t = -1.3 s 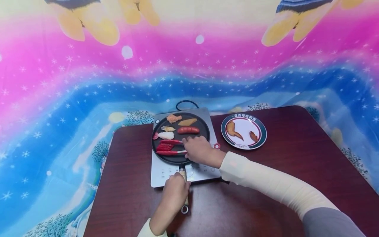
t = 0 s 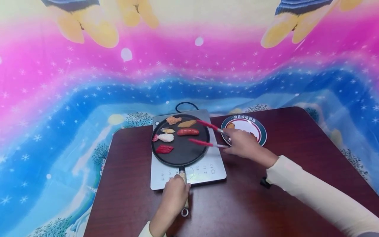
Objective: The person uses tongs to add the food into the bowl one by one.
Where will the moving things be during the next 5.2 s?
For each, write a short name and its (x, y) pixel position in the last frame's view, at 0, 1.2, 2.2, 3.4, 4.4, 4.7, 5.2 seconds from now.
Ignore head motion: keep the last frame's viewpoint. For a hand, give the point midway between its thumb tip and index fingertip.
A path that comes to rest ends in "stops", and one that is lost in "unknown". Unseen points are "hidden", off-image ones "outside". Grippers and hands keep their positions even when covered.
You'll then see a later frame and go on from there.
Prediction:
red-tipped metal tongs: (212, 136) (240, 138) (242, 139) (233, 134) (207, 147) (203, 150) (197, 154)
golden chicken wing: (230, 126) (230, 126) (232, 132) (222, 125) (193, 142) (188, 146) (182, 151)
right hand: (225, 143) (246, 153) (249, 146) (243, 144) (221, 157) (216, 158) (210, 161)

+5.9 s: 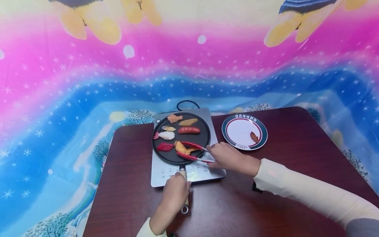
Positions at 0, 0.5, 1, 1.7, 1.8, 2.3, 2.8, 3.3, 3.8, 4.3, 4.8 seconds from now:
red-tipped metal tongs: (198, 153) (197, 152) (197, 152) (196, 147) (196, 145) (220, 128) (251, 129) (263, 140) (264, 142) stops
right hand: (209, 159) (208, 158) (208, 159) (206, 153) (207, 151) (230, 133) (259, 135) (273, 149) (275, 154) stops

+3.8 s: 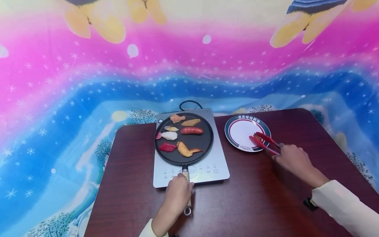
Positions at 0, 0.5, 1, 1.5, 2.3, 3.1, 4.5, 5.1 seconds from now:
red-tipped metal tongs: (268, 144) (269, 144) (269, 142) (260, 137) (232, 137) (209, 142) (207, 142) (206, 142)
small brown meat piece: (258, 138) (258, 138) (258, 136) (248, 131) (220, 133) (198, 140) stops
right hand: (279, 156) (279, 155) (279, 154) (271, 148) (244, 143) (221, 146) (217, 147) (217, 147)

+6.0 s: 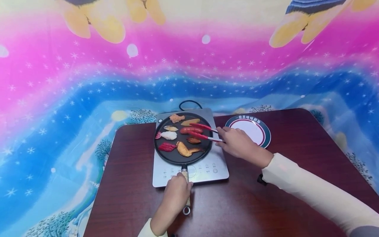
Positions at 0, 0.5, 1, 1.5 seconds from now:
red-tipped metal tongs: (207, 133) (231, 126) (250, 134) (258, 143)
right hand: (219, 137) (241, 131) (259, 140) (268, 150)

